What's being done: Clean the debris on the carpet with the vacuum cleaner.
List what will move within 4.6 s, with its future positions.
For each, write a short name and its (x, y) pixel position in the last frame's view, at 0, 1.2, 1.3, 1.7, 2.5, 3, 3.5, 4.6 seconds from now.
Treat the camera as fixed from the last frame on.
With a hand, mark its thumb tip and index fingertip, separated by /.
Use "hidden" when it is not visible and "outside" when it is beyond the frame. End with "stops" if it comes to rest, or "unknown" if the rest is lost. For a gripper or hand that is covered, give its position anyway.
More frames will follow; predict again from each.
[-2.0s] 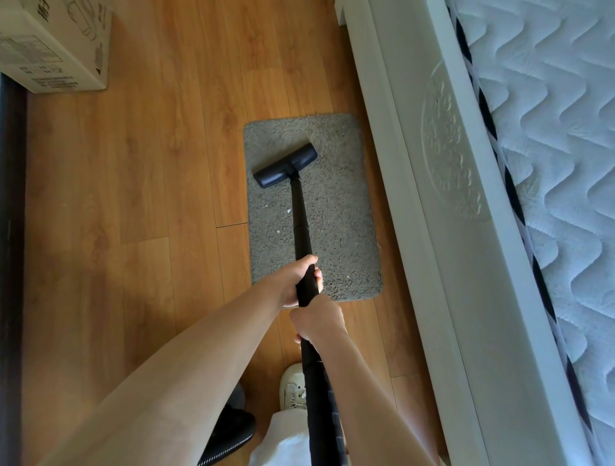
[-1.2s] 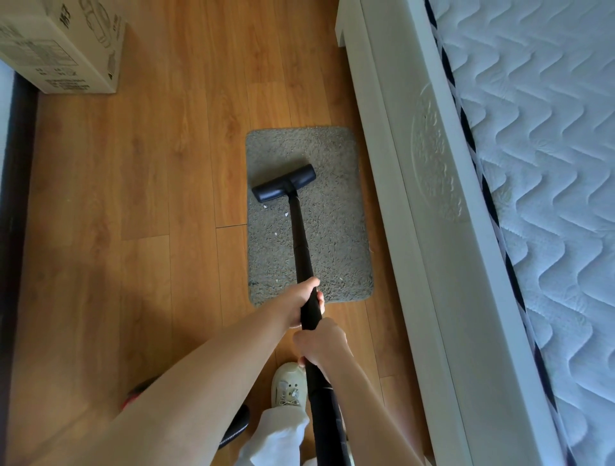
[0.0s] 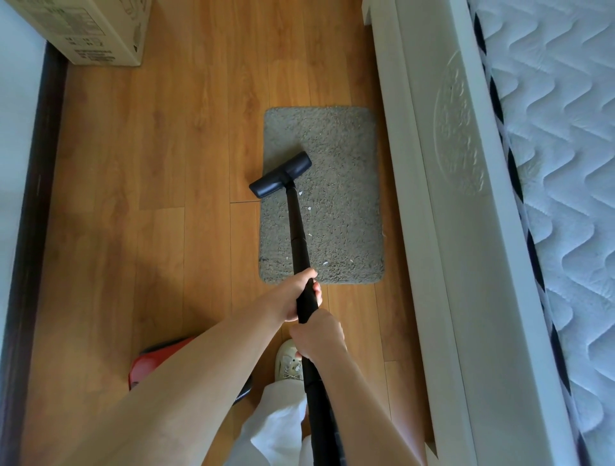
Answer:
black vacuum wand with floor nozzle: (300, 252) (320, 274) (321, 277) (335, 286) (363, 327) (338, 316) (322, 299) (320, 329)
left hand: (322, 277)/(316, 283) (341, 309)/(340, 310) (341, 310)/(340, 312) (357, 325)/(356, 328) (387, 371)/(387, 374) (358, 361)/(357, 364) (340, 333)/(337, 335) (339, 366)/(338, 371)
right hand: (299, 339)/(305, 327) (337, 356)/(343, 343) (336, 357)/(343, 344) (352, 375)/(358, 362) (380, 426)/(387, 413) (347, 422)/(354, 404) (326, 388)/(333, 373) (321, 435)/(329, 416)

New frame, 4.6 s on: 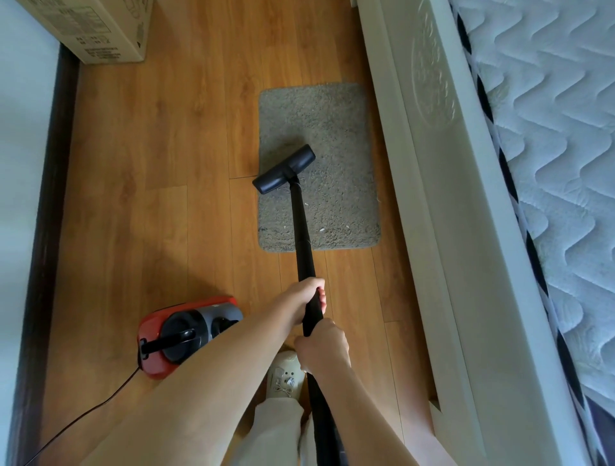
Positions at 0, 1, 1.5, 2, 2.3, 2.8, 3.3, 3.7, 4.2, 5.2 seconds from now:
black vacuum wand with floor nozzle: (304, 255) (332, 299) (345, 311) (317, 282) (305, 268) (296, 258) (307, 267) (319, 283) (327, 301) (362, 330)
left hand: (326, 293)/(323, 293) (356, 337)/(353, 341) (369, 353)/(367, 356) (341, 318)/(336, 319) (329, 302)/(324, 302) (320, 291)/(315, 292) (330, 303)/(325, 302) (342, 319)/(338, 320) (350, 340)/(345, 343) (386, 376)/(380, 379)
right hand: (305, 343)/(314, 332) (339, 399)/(349, 379) (353, 418)/(361, 399) (321, 378)/(330, 361) (309, 354)/(318, 341) (301, 342)/(309, 329) (311, 354)/(320, 340) (324, 374)/(332, 359) (334, 400)/(345, 379) (368, 443)/(378, 424)

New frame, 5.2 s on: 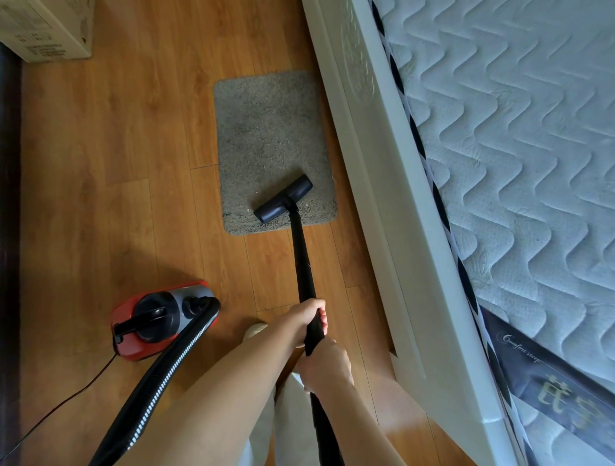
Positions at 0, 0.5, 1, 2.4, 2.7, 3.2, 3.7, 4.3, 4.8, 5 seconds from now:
black vacuum wand with floor nozzle: (305, 277) (282, 263) (266, 251) (284, 285) (284, 271) (283, 259) (275, 273) (255, 287) (270, 275) (277, 274)
left hand: (329, 314)/(322, 315) (309, 295)/(303, 298) (299, 278)/(298, 284) (311, 309)/(309, 313) (308, 296)/(307, 300) (309, 282)/(308, 286) (303, 293)/(300, 298) (287, 308)/(284, 314) (298, 298)/(295, 301) (304, 296)/(301, 300)
right hand: (310, 360)/(320, 349) (294, 346)/(303, 330) (288, 333)/(296, 318) (302, 369)/(306, 355) (295, 350)/(299, 340) (296, 334)/(302, 323) (292, 341)/(296, 333) (278, 364)/(279, 352) (286, 350)/(291, 337) (293, 349)/(298, 337)

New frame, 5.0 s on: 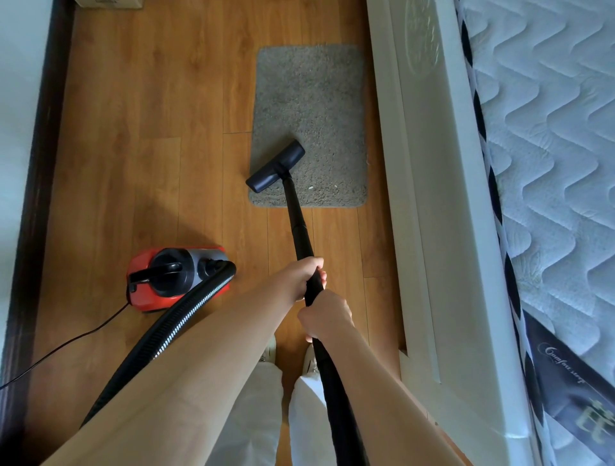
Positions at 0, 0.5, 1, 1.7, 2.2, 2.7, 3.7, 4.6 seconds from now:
black vacuum wand with floor nozzle: (302, 242) (308, 238) (286, 228) (292, 242) (312, 239) (305, 217) (283, 249) (276, 250)
left hand: (326, 271)/(323, 274) (332, 263)/(328, 268) (311, 257)/(308, 258) (318, 270)/(314, 270) (337, 269)/(333, 270) (329, 247)/(325, 249) (309, 278)/(304, 281) (298, 275)/(292, 277)
right hand: (309, 321)/(315, 310) (315, 309)/(321, 301) (294, 298)/(300, 290) (302, 312)/(308, 305) (322, 312)/(325, 305) (312, 292)/(319, 282) (288, 327)/(295, 316) (281, 326)/(280, 322)

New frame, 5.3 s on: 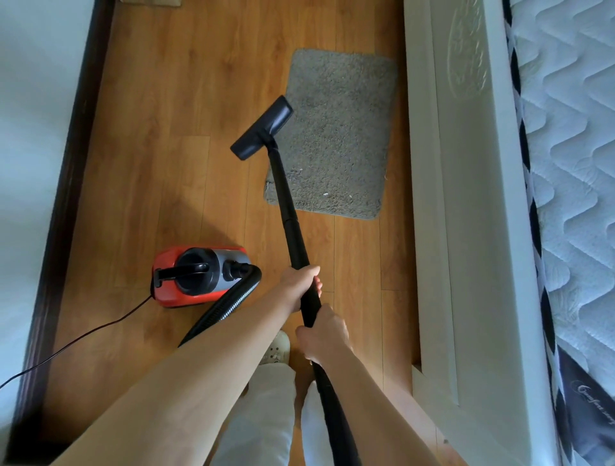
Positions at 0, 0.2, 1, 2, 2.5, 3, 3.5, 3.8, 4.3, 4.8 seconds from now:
black vacuum wand with floor nozzle: (294, 238) (301, 233) (310, 255) (313, 277) (326, 234) (305, 267) (300, 281) (304, 264) (319, 261) (308, 251)
left hand: (319, 273)/(315, 277) (323, 267)/(319, 270) (330, 273)/(324, 279) (334, 313)/(329, 322) (341, 256)/(338, 264) (323, 294)/(316, 299) (317, 303)/(312, 311) (324, 295)/(321, 307) (335, 285)/(329, 291) (323, 272)/(318, 280)
right hand: (305, 327)/(316, 312) (302, 319)/(311, 307) (310, 321)/(314, 321) (315, 379)/(327, 366) (316, 306)/(324, 302) (302, 338)/(300, 344) (293, 359)/(296, 360) (308, 354)/(322, 346) (307, 333)/(311, 331) (295, 313)/(299, 313)

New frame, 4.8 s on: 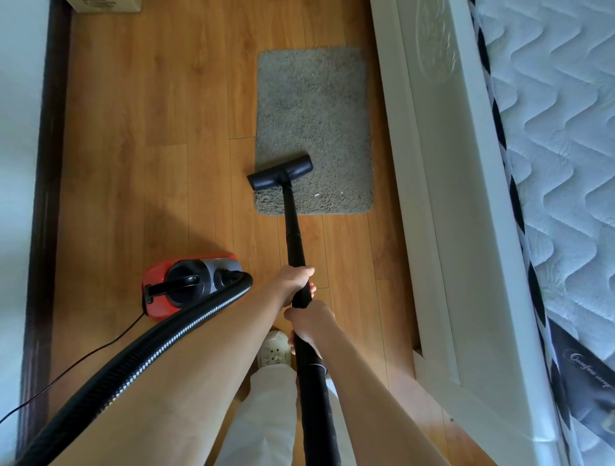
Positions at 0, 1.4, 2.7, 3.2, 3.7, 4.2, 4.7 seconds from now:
black vacuum wand with floor nozzle: (296, 252) (281, 255) (343, 284) (338, 284) (348, 264) (344, 269) (322, 238)
left hand: (313, 271)/(309, 280) (298, 276)/(294, 286) (357, 312)/(352, 317) (352, 310)/(346, 318) (361, 290)/(352, 295) (357, 291)/(351, 300) (344, 259)/(341, 266)
right hand: (289, 316)/(293, 315) (273, 322)/(278, 322) (333, 363)/(337, 358) (325, 359)/(325, 356) (332, 336)/(332, 333) (333, 342)/(337, 339) (329, 316)/(336, 308)

